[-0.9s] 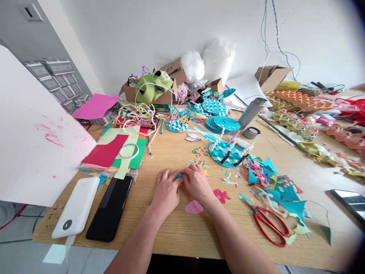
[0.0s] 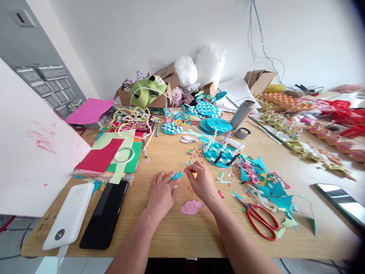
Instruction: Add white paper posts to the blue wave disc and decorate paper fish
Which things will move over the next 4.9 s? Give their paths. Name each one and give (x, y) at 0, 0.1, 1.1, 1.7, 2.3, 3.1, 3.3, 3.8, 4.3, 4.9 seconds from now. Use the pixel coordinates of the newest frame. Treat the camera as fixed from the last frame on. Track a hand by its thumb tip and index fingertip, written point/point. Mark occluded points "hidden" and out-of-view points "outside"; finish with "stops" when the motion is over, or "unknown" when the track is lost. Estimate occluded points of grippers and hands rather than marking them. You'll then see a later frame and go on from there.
left hand: (171, 188)/(180, 181) (170, 188)/(179, 180) (169, 184)/(178, 179) (159, 176)/(167, 175) (158, 201)/(168, 193) (159, 200)/(168, 192) stops
right hand: (186, 169)/(185, 174) (201, 168)/(199, 173) (275, 176)/(266, 177) (244, 181)/(241, 165) (175, 185)/(170, 187) (174, 188)/(170, 192) stops

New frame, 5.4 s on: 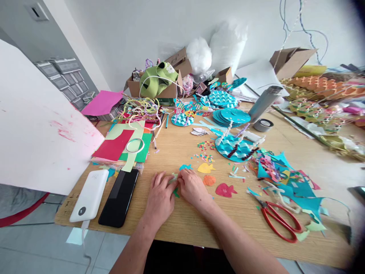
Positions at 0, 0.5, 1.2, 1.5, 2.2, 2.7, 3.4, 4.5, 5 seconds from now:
dark green paper fish: (176, 193) (176, 193) (176, 193) (176, 193) (176, 193) (176, 193) (176, 193) (176, 193) (167, 196)
left hand: (169, 191)/(180, 183) (169, 191)/(180, 182) (169, 191)/(180, 182) (169, 191)/(180, 182) (169, 191)/(180, 183) (168, 192)/(180, 182) (168, 189)/(180, 181) (157, 189)/(165, 182) (155, 213)/(167, 202)
right hand: (183, 179)/(178, 181) (183, 180)/(180, 183) (183, 179)/(180, 182) (183, 179)/(180, 182) (182, 179)/(178, 183) (182, 179)/(178, 182) (228, 172)/(224, 174) (284, 184)/(277, 168) (178, 201)/(176, 207)

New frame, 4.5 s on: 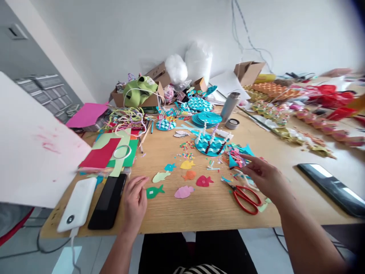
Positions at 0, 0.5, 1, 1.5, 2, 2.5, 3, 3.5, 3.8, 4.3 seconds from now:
left hand: (142, 186)/(149, 180) (142, 209)/(153, 198) (143, 210)/(154, 196) (144, 209)/(154, 197) (144, 209)/(154, 197) (144, 209)/(155, 196) stops
right hand: (240, 167)/(237, 157) (161, 195)/(160, 200) (155, 195)/(153, 200) (156, 195)/(156, 203) (156, 194)/(156, 203) (157, 194)/(155, 202) (158, 194)/(156, 200) stops

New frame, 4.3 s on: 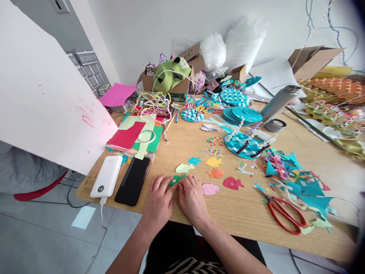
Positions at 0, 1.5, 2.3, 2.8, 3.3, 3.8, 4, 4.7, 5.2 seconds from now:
right hand: (182, 184)/(179, 189) (182, 183)/(179, 189) (181, 183)/(178, 188) (182, 183)/(179, 189) (181, 183)/(178, 188) (181, 183)/(177, 188) (181, 183)/(177, 188) (182, 182)/(178, 186) (182, 180)/(177, 181)

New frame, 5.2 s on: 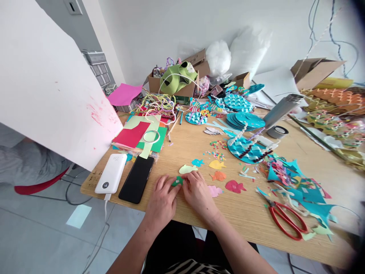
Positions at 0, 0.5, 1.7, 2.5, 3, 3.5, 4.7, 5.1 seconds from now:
left hand: (171, 195)/(184, 185) (172, 195)/(182, 185) (174, 194)/(182, 185) (181, 196)/(188, 191) (179, 195)/(187, 188) (195, 198)/(197, 184) (266, 217)/(252, 221) (265, 221)/(250, 221)
right hand: (186, 180)/(181, 182) (182, 180)/(179, 185) (313, 187)/(308, 191) (353, 190)/(332, 186) outside (308, 189)/(297, 187) (298, 201)/(281, 201) (316, 202)/(299, 201)

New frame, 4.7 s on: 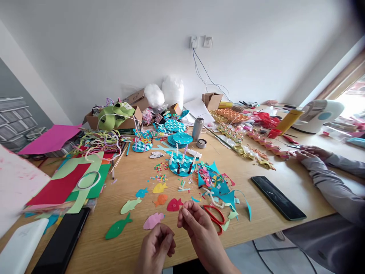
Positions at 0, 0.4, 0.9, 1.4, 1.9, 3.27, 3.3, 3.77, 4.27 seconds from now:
left hand: (174, 232)/(174, 239) (176, 236)/(176, 240) (177, 239)/(177, 235) (173, 231)/(175, 225) (170, 214)/(173, 211) (148, 178)/(150, 170) (147, 178)/(149, 169) (152, 186)/(155, 174) (156, 189)/(159, 177)
right hand: (184, 208)/(183, 211) (196, 204)/(195, 205) (192, 207)/(190, 208) (182, 213)/(179, 212) (193, 204)/(187, 197) (193, 178)/(191, 176) (194, 177)/(191, 174) (200, 161)/(199, 162) (189, 130)/(191, 133)

